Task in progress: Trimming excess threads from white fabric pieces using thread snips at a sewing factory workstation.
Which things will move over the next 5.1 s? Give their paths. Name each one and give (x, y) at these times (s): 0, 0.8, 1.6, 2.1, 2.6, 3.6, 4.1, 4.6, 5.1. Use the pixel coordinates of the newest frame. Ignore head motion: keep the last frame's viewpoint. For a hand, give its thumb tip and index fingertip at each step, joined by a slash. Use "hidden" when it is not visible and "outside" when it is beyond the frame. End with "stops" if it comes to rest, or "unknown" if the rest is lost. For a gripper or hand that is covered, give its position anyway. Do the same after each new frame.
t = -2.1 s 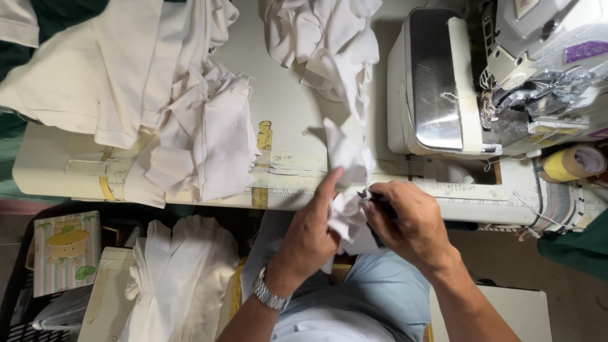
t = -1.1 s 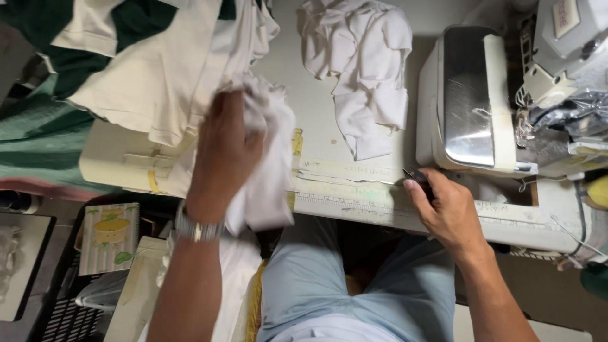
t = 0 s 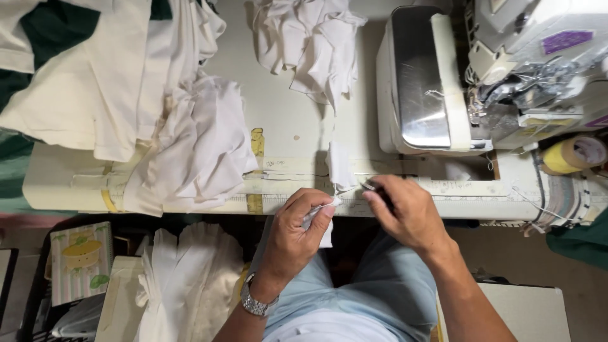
black thread snips: (374, 189) (352, 159) (377, 262) (360, 217) (374, 212) (365, 205) (371, 216) (368, 180) (435, 200)
chain of linked white fabric pieces: (312, 52) (311, 46) (323, 81) (322, 85) (322, 79) (316, 77) (316, 72) (309, 64) (315, 90)
small white fabric piece: (321, 220) (227, 123) (209, 143) stops
bunch of white fabric pieces: hidden hidden (346, 240) (344, 236) (349, 213) (349, 246) (343, 227) (332, 231) (288, 238)
left hand: (331, 208)/(333, 203) (233, 114)/(226, 97) (352, 218)/(358, 200) (347, 236)/(339, 220) (342, 216)/(353, 205) (339, 247)/(344, 237) (334, 222)/(345, 181) (315, 248)/(323, 229) (273, 249)/(280, 245)
right hand: (368, 194)/(370, 180) (340, 174)/(352, 141) (365, 265)/(364, 262) (356, 222)/(358, 212) (373, 218)/(366, 213) (358, 212)/(364, 206) (364, 223)/(364, 212) (352, 193)/(361, 166) (420, 202)/(434, 182)

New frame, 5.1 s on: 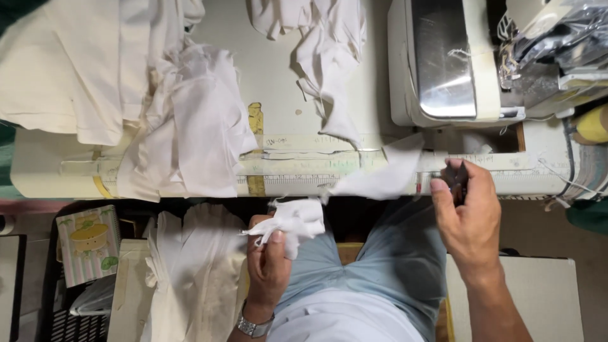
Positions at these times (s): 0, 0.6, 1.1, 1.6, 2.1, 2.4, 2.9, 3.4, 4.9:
black thread snips: (455, 181) (358, 208) (366, 180) (359, 192) (363, 164) (370, 193) (371, 154) (405, 138) (372, 177)
chain of linked white fabric pieces: (323, 52) (323, 52) (318, 50) (317, 40) (324, 31) (329, 23) (329, 21) outside (315, 16)
bunch of white fabric pieces: (293, 221) (326, 230) (327, 221) (339, 204) (346, 224) (353, 205) (346, 220) (211, 101) (188, 118)
left hand: (277, 233)/(284, 228) (330, 237)/(318, 202) (316, 240)/(331, 213) (335, 200)/(353, 168) (330, 237)/(356, 219) (347, 203)/(367, 185) (337, 228)/(356, 217) (214, 73)/(182, 21) (338, 179)/(346, 175)
right hand: (438, 183)/(455, 161) (352, 218)/(356, 207) (363, 192)/(378, 187) (358, 204)/(356, 193) (359, 173)/(368, 165) (369, 202)/(367, 200) (368, 165)/(384, 159) (396, 142)/(405, 137) (373, 184)/(365, 175)

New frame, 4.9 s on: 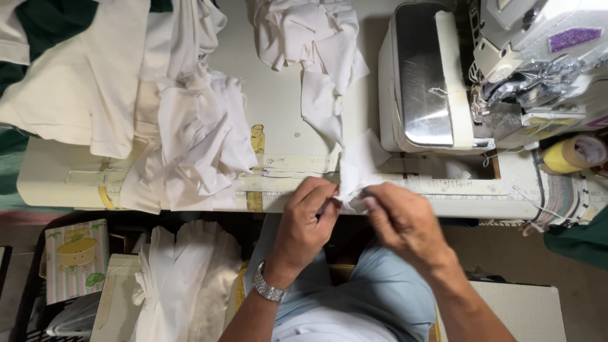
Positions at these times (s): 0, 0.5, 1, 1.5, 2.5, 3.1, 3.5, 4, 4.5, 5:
black thread snips: (365, 196) (357, 184) (387, 180) (357, 204) (394, 187) (367, 207) (359, 188) (386, 183) (366, 201) (378, 183)
chain of linked white fabric pieces: (315, 57) (320, 57) (328, 68) (322, 66) (323, 70) (321, 78) (321, 88) (318, 87) (301, 72) (298, 73)
bunch of white fabric pieces: (350, 195) (347, 223) (342, 212) (341, 212) (345, 215) (348, 217) (355, 245) (343, 218) (339, 218) (341, 239)
left hand: (334, 197)/(341, 192) (328, 232)/(332, 223) (319, 213)/(330, 200) (344, 211)/(355, 180) (344, 216)/(334, 221) (328, 222)/(346, 206) (331, 256)/(352, 232) (326, 217)/(339, 200) (328, 217)/(336, 166) (326, 231)/(341, 211)
right hand: (366, 202)/(359, 194) (351, 188)/(350, 176) (380, 185)/(381, 179) (353, 212)/(353, 203) (387, 192)/(388, 185) (367, 214)/(365, 213) (359, 194)/(368, 192) (379, 190)/(382, 183) (357, 204)/(357, 196) (372, 193)/(381, 185)

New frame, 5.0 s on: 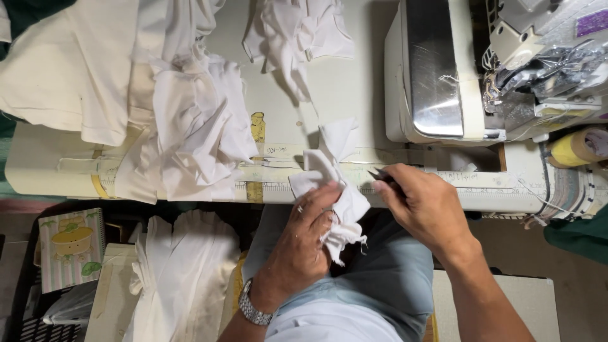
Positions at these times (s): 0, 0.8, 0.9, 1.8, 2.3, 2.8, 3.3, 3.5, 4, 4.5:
black thread snips: (383, 177) (358, 196) (349, 199) (323, 122) (392, 173) (370, 221) (342, 203) (343, 200) (368, 177) (351, 196)
chain of linked white fabric pieces: (304, 57) (289, 49) (287, 48) (290, 28) (316, 54) (306, 64) (299, 79) (300, 72) (299, 65) (302, 65)
bunch of white fabric pieces: (344, 233) (331, 232) (336, 215) (200, 130) (233, 91) (198, 113) stops
bunch of white fabric pieces: hidden hidden hidden hidden hidden (354, 227) (342, 237) (334, 230) (329, 203) (327, 199)
left hand: (329, 225)/(345, 204) (321, 239)/(321, 183) (327, 217)/(339, 180) (172, 134)/(176, 90) (242, 99)/(215, 31) (361, 242)/(340, 188) (332, 229)/(334, 236) (328, 226)/(328, 213) (323, 205)/(326, 192) (321, 199)/(328, 167)
right hand: (376, 187)/(386, 178) (350, 202)/(352, 192) (352, 207)/(347, 198) (301, 134)/(324, 112) (377, 181)/(379, 183) (362, 225)/(347, 194) (343, 216)/(338, 195) (340, 212)/(342, 192) (367, 187)/(368, 173) (344, 203)/(344, 191)

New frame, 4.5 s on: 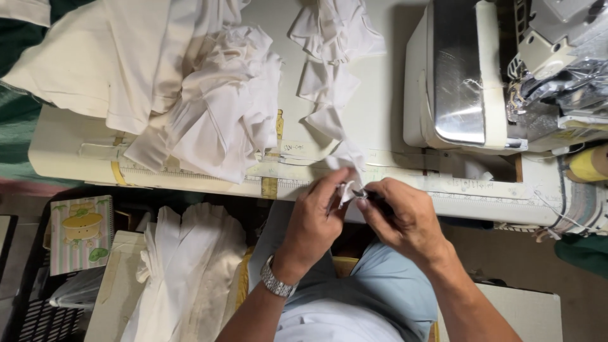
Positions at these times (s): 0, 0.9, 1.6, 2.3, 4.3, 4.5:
chain of linked white fabric pieces: (333, 62) (332, 65) (335, 57) (329, 65) (318, 35) (359, 87)
bunch of white fabric pieces: (346, 198) (353, 241) (342, 211) (345, 220) (299, 227) (300, 226)
left hand: (340, 197)/(350, 166) (348, 244)/(351, 232) (343, 214)/(352, 178) (342, 225)/(335, 185) (281, 249)/(284, 218) (287, 234)/(275, 213)
right hand: (363, 204)/(363, 192) (358, 209)/(364, 200) (362, 212)/(359, 206) (358, 204)/(366, 195) (359, 192)/(356, 162) (369, 216)/(373, 208)

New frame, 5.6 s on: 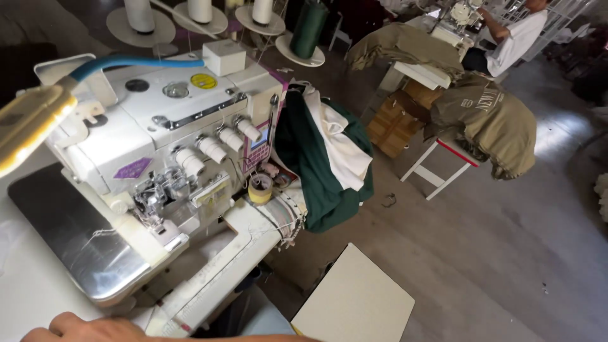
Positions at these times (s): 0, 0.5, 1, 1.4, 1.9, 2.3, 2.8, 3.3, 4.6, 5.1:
black thread snips: hidden hidden hidden outside outside (96, 330) (133, 286) outside outside (148, 330)
chain of linked white fabric pieces: hidden hidden hidden (11, 283) (7, 285) outside outside (24, 274) (6, 278) (21, 290)

